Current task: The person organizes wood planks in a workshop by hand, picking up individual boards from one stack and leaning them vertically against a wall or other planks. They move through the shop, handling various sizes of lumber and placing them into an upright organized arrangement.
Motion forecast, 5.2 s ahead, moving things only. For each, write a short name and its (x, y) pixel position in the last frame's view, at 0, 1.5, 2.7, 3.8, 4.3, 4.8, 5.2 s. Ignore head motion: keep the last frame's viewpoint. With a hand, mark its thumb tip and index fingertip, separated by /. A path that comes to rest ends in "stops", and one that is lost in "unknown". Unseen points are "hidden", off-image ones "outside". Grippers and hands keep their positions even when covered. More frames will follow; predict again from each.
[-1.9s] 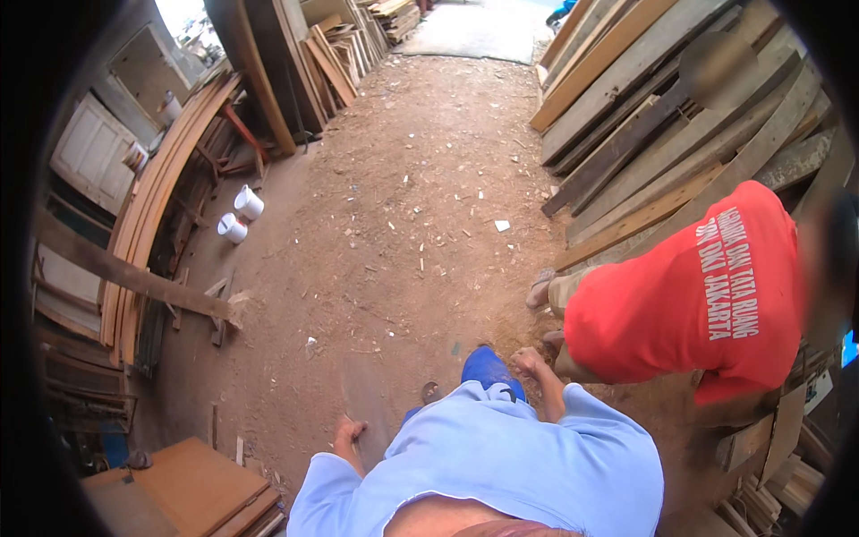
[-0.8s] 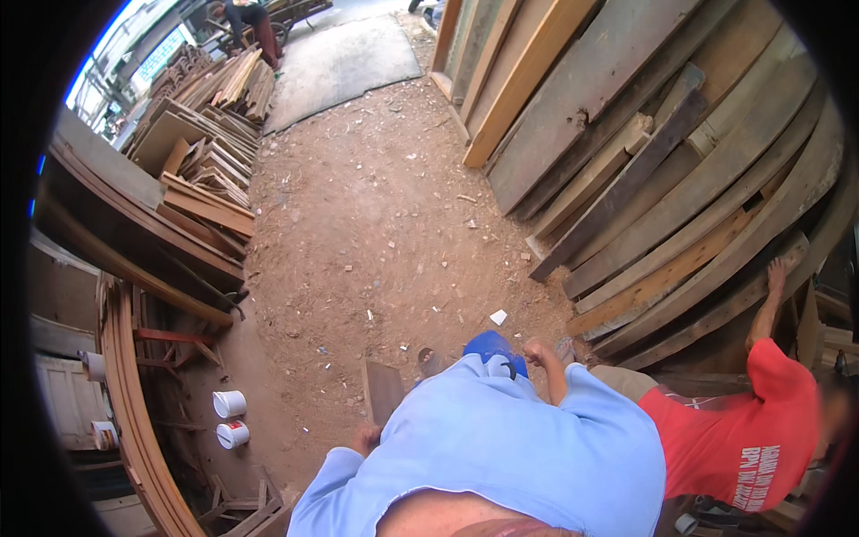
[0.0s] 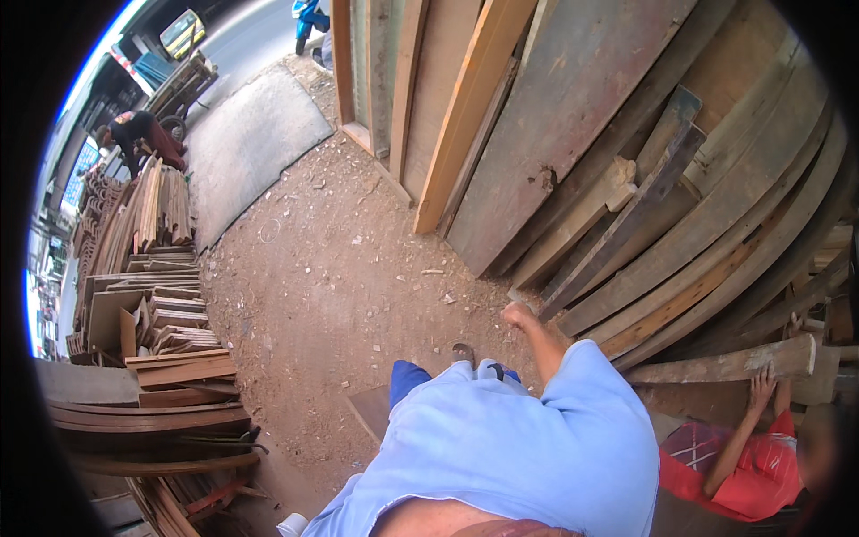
short wide brown board: hidden (290, 291) (167, 203) hidden hidden hidden hidden
right hand: (497, 317)/(501, 319) (338, 152)/(340, 154) (247, 131)/(249, 133) (231, 169)/(234, 173) (244, 279)/(244, 281) (233, 292)/(238, 295) (242, 337)/(240, 337)

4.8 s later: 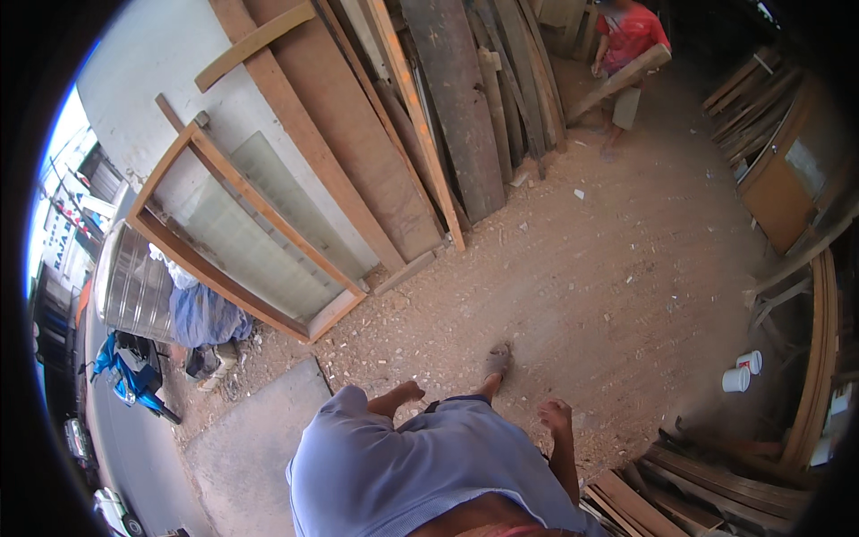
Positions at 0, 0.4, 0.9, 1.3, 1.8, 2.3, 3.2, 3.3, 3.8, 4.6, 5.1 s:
dark purplish-grey plank: (510, 87) (510, 87) (510, 87) (510, 87) (510, 87) (510, 87) (510, 87) (510, 87) (510, 87) (510, 87) (490, 66)
left hand: (424, 392)/(418, 395) (492, 310)/(487, 313) (471, 314)/(464, 322) (509, 262)/(507, 267) (475, 190)/(472, 196) (554, 207)/(548, 213) (509, 147)/(506, 154) (511, 142)/(510, 149) (496, 57)/(480, 54) (490, 59)/(473, 53) (490, 45)/(483, 50)
right hand: (545, 405)/(545, 402) (595, 388)/(596, 391) (610, 336)/(610, 340) (614, 230)/(614, 233) (605, 239)/(607, 241) (640, 244)/(645, 247) (589, 164)/(591, 165) (592, 166)/(591, 165) (590, 145)/(591, 145) (599, 123)/(600, 124) (599, 131)/(599, 132)

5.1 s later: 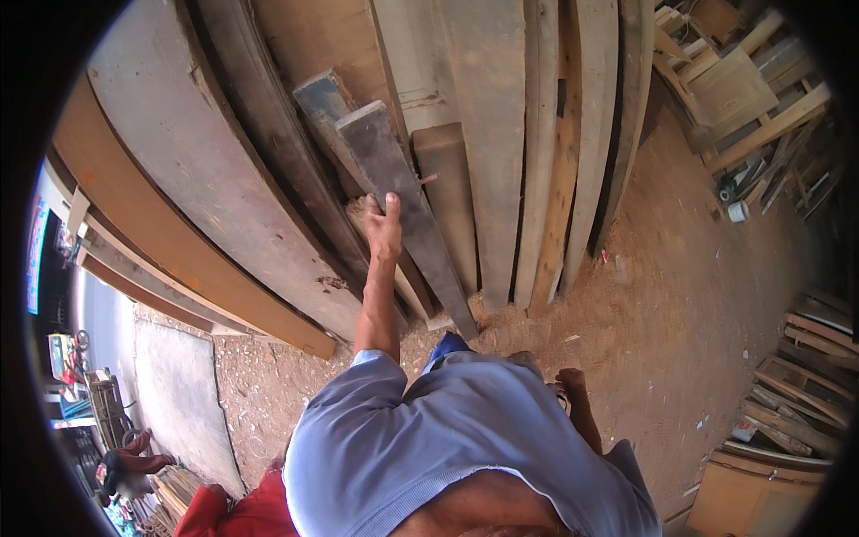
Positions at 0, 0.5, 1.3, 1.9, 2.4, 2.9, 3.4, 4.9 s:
dark purplish-grey plank: (407, 215) (389, 238) (435, 240) stops
long rough grey-brown beam: hidden hidden (632, 92) (632, 92) (632, 92) (632, 92) (633, 107) (747, 121)
left hand: (394, 193)/(391, 187) (372, 206)/(395, 210) (466, 259)/(440, 240) (586, 213)/(557, 195) (567, 166)/(536, 158) (616, 117)/(586, 104) (613, 101)/(587, 91) (582, 96)/(575, 73)
right hand: (558, 373)/(558, 373) (549, 377)/(548, 378) (592, 372)/(590, 374) (661, 370)/(659, 368) (678, 334)/(675, 336) (684, 309)/(680, 313) (704, 297)/(704, 300) (757, 123)/(734, 98)

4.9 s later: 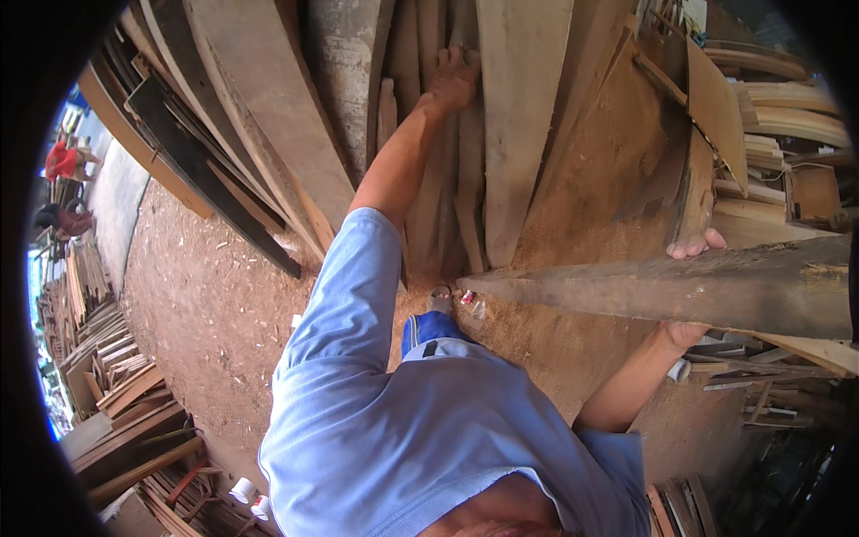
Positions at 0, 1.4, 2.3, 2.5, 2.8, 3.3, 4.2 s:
long rough grey-brown beam: (685, 286) (494, 128) (479, 142) (479, 142) (479, 142) (479, 142) (311, 231)
short square timber offcut: hidden (370, 302) (383, 315) (384, 325) (376, 343) (356, 328) (336, 298)
left hand: (463, 90)/(477, 58) (391, 325)/(362, 303) (402, 325)/(365, 311) (401, 336)/(365, 328) (386, 348)/(359, 347) (337, 327)/(305, 327) (320, 271)/(305, 220)
right hand: (710, 311)/(710, 230) (511, 111)/(535, 81) (464, 224)/(472, 214) (467, 240)/(474, 232) (476, 186)/(498, 159) (475, 119)/(537, 89) (478, 259)/(482, 236)

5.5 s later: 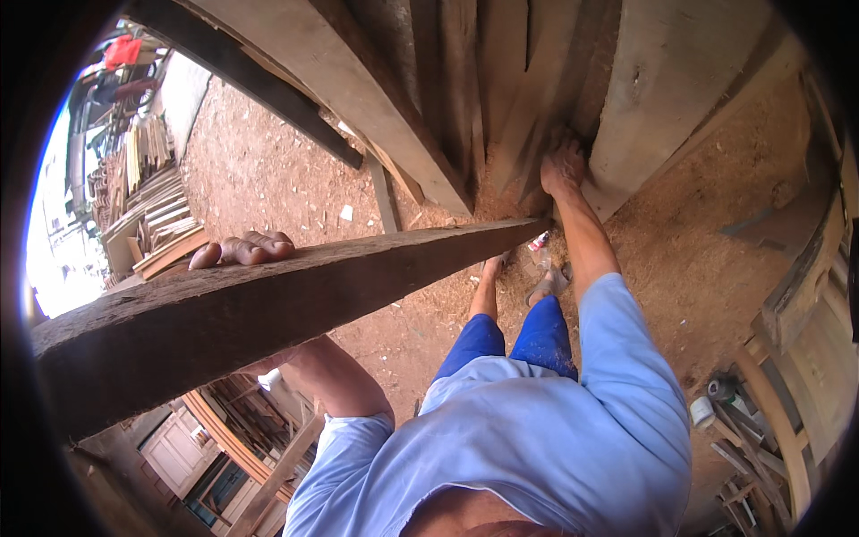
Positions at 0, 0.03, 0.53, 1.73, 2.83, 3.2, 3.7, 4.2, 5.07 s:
long rough grey-brown beam: (275, 298) (273, 299) (268, 301) (290, 123) (553, 62) stops
short square timber offcut: hidden hidden (561, 193) (562, 259) (482, 283) (427, 255) (410, 269) (385, 240) (245, 206)
left hand: (218, 381)/(207, 247) (220, 381)/(208, 249) (222, 384)/(204, 268) (277, 219)/(325, 142) (447, 285)/(478, 283) (395, 285)/(409, 277) (372, 281)/(380, 276) (351, 276)/(340, 269) (190, 257)/(196, 257)
right hand: (552, 162)/(562, 137) (552, 163)/(561, 138) (556, 159)/(560, 145) (571, 296)/(577, 270) (463, 345)/(448, 313) (380, 50)/outside outside outside outside

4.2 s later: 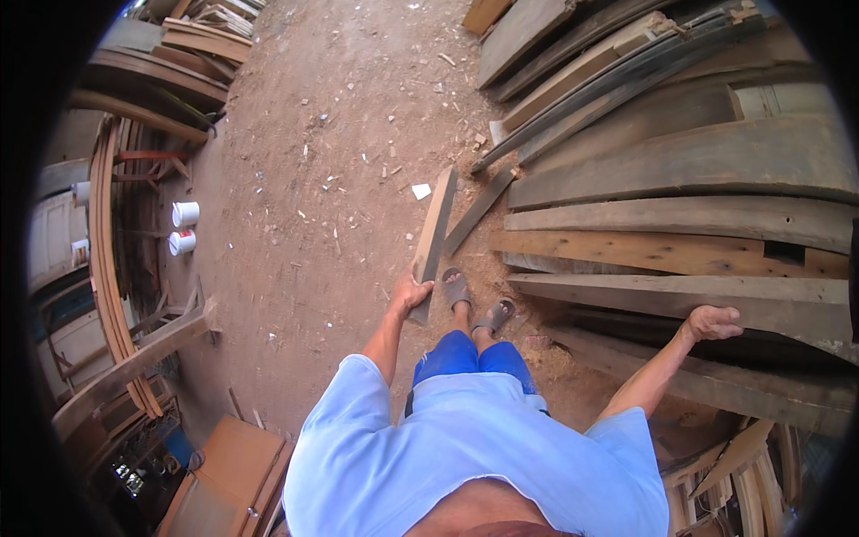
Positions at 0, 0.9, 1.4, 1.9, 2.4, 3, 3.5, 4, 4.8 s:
short square timber offcut: (479, 211) (479, 211) (479, 211) (479, 211) (480, 214) (357, 142) (275, 3) (275, 3) hidden
short square timber offcut: (432, 244) (328, 78) (292, 5) (292, 5) (292, 5) (292, 5) (292, 5) hidden hidden
long smooth grey plank: (698, 298) (698, 298) (698, 298) (698, 298) (698, 298) (698, 298) (698, 298) (698, 298) (803, 206)
left hand: (433, 286)/(415, 262) (279, 96)/(275, 97) (376, 161)/(373, 159) (447, 233)/(437, 216) (472, 237)/(463, 223) (359, 138)/(351, 139) (335, 106)/(327, 101) (521, 215)/(527, 194) (740, 248)/(732, 211)
right hand: (735, 312)/(731, 317) (734, 290)/(732, 300) (718, 318)/(714, 334) (724, 329)/(723, 339) (725, 330)/(733, 350) (710, 340)/(706, 339) (703, 309)/(696, 311) (709, 286)/(708, 269) (763, 295)/(765, 297)

